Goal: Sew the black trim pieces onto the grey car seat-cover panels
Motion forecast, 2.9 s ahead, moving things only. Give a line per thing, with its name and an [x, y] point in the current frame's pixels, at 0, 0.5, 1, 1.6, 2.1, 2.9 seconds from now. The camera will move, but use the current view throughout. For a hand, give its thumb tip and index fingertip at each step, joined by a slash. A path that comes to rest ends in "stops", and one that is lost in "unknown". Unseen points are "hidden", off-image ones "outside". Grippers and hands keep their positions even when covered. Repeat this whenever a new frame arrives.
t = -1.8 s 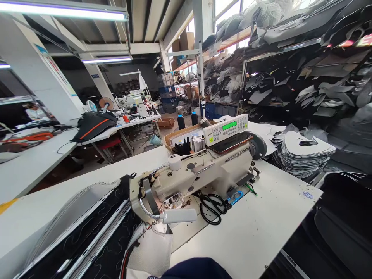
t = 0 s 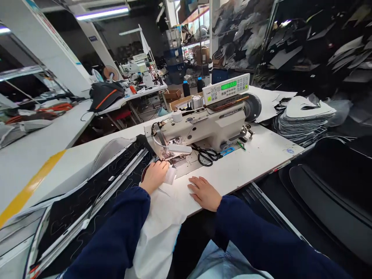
black and grey car seat cover with white lining: [105, 198] [111, 189] [111, 194] [110, 197] [113, 198] [117, 199]
left hand: [164, 169]/[168, 166] [155, 176]/[169, 170] [160, 177]/[164, 180] [170, 172]/[168, 176] [167, 175]/[168, 177] [167, 177]/[171, 178]
right hand: [192, 194]/[188, 187] [190, 193]/[185, 185] [175, 188]/[172, 179] [168, 202]/[170, 194] [167, 198]/[165, 191] [168, 191]/[169, 194]

